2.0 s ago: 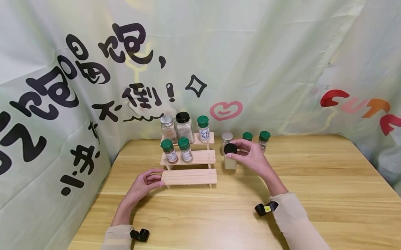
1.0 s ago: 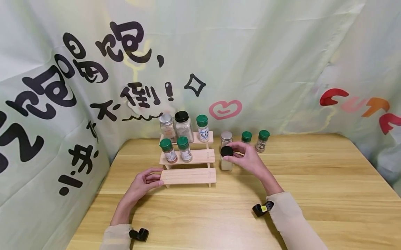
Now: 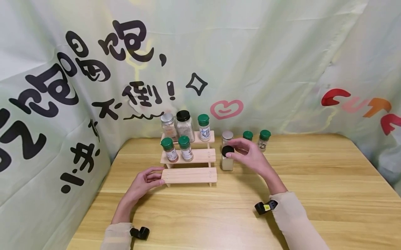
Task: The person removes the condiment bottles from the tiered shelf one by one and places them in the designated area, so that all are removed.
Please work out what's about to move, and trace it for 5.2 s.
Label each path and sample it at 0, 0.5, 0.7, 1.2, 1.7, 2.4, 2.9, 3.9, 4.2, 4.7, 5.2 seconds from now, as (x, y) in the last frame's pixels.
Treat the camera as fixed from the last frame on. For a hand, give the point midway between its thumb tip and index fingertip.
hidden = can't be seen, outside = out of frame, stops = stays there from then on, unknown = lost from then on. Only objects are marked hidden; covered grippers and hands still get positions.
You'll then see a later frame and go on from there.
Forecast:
green-capped bottle of pale spice: (185, 148) (185, 148) (185, 148) (185, 148) (185, 148) (185, 148) (185, 148) (186, 149) (185, 151) (192, 157) (212, 159)
right hand: (231, 150) (230, 145) (226, 147) (216, 150) (203, 149) (191, 143) (186, 142) (187, 143) (186, 144) (192, 149) (214, 153)

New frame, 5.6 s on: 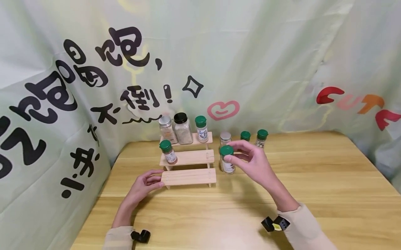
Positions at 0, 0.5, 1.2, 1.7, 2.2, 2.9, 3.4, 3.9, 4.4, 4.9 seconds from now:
green-capped bottle of pale spice: (227, 159) (246, 148) (252, 148) (248, 153) (248, 156) (245, 158) stops
right hand: (231, 153) (250, 141) (258, 141) (253, 146) (253, 150) (251, 153) (252, 153) (254, 148) (242, 148) (208, 160)

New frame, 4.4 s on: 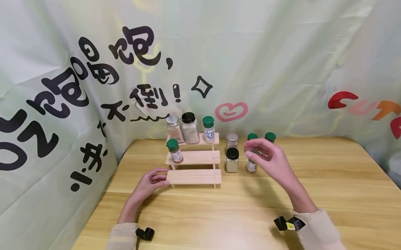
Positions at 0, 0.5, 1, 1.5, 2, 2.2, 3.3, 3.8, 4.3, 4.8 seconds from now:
green-capped bottle of red spice: (175, 151) (175, 151) (175, 151) (175, 151) (174, 151) (174, 151) (180, 157) (185, 163) (193, 166) (205, 167)
right hand: (250, 150) (215, 160) (199, 151) (188, 147) (174, 145) (173, 145) (178, 150) (183, 156) (192, 160) (204, 161)

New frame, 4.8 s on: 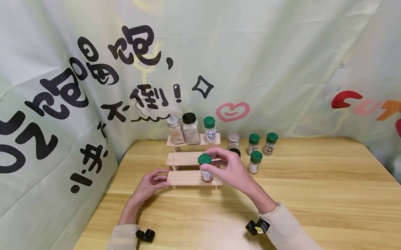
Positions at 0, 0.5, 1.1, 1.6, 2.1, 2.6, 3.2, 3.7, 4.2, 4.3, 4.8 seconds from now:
green-capped bottle of red spice: (206, 168) (215, 166) (229, 158) (241, 151) (253, 146) (265, 142) (275, 141) (280, 142) (281, 146) (281, 147) (276, 157)
right hand: (205, 163) (216, 160) (232, 151) (245, 143) (259, 138) (273, 134) (284, 133) (287, 134) (288, 138) (288, 140) (284, 149)

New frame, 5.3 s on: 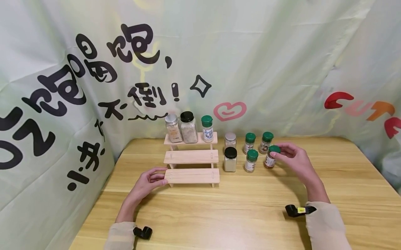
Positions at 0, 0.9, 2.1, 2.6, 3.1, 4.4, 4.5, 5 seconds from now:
green-capped bottle with blue and white label: (207, 128) (207, 128) (207, 128) (207, 128) (208, 128) (213, 134) (213, 135) (221, 146)
right hand: (278, 151) (283, 141) (222, 125) (211, 119) (209, 120) (215, 125) (216, 126) (225, 137)

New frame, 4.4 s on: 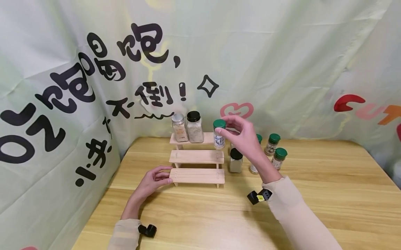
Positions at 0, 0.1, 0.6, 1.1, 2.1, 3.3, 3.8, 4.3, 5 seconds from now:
green-capped bottle with blue and white label: (219, 134) (220, 135) (228, 146) (235, 158) (240, 167) (236, 176) stops
right hand: (222, 125) (223, 126) (232, 138) (239, 149) (244, 163) (240, 173) (239, 171) (243, 166) (255, 153)

